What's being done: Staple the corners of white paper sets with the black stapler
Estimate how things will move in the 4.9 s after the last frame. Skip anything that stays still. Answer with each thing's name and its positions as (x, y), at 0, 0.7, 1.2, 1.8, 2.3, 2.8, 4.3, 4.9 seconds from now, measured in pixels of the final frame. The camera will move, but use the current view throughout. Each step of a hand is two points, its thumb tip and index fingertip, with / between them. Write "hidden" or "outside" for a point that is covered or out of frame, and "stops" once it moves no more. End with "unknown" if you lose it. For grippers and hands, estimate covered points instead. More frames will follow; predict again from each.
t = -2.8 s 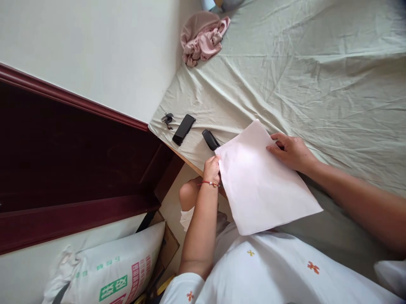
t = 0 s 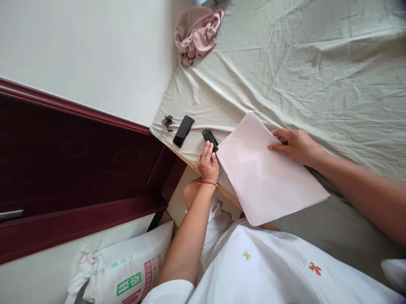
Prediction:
stack of white paper sheets: (266, 171) (260, 155) (260, 162) (264, 171) (263, 166) (263, 166) (263, 169) (264, 170)
left hand: (213, 152)/(213, 143) (206, 152)/(205, 150) (221, 163)/(218, 171) (218, 162)/(218, 162) (217, 162)/(218, 164) (217, 163)/(219, 163) (228, 168)/(223, 169) (232, 168)/(227, 167)
right hand: (269, 147)/(265, 141) (270, 140)/(272, 137) (266, 144)/(268, 144) (270, 145)/(273, 147) (269, 145)/(271, 145) (271, 145)/(271, 146) (269, 145)/(280, 144) (268, 145)/(277, 146)

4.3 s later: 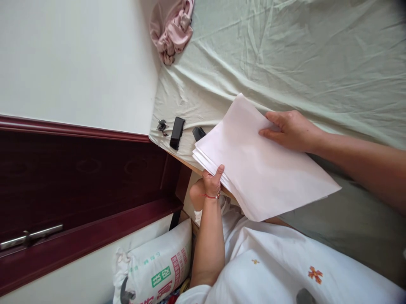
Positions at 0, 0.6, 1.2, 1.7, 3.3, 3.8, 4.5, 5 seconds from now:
stack of white paper sheets: (260, 160) (261, 161) (220, 150) (204, 132) (225, 136) (229, 141) (225, 130) (212, 147)
left hand: (223, 164)/(220, 165) (228, 163)/(224, 163) (197, 160)/(194, 158) (187, 157)/(200, 150) (213, 176)/(206, 166) (216, 178)/(210, 174) (209, 169)/(209, 167) (193, 179)/(195, 189)
right hand: (262, 133)/(274, 130) (261, 133)/(270, 133) (256, 147)/(248, 121) (257, 143)/(244, 121) (259, 153)/(262, 143) (261, 152)/(260, 143) (257, 146)/(263, 139) (259, 137)/(253, 111)

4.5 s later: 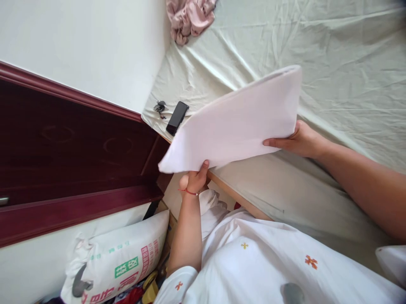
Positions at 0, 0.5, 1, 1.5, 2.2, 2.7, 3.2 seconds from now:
stack of white paper sheets: (233, 125) (220, 139) (237, 153) (275, 169) (270, 162) (266, 158) (260, 157)
left hand: (209, 160)/(207, 159) (195, 166)/(192, 177) (197, 162)/(186, 166) (227, 152)/(219, 153) (215, 143)/(203, 140) (214, 137)/(206, 140) (209, 138)/(199, 131)
right hand: (264, 146)/(268, 141) (268, 137)/(265, 112) (268, 147)/(263, 139) (263, 139)/(272, 144) unknown

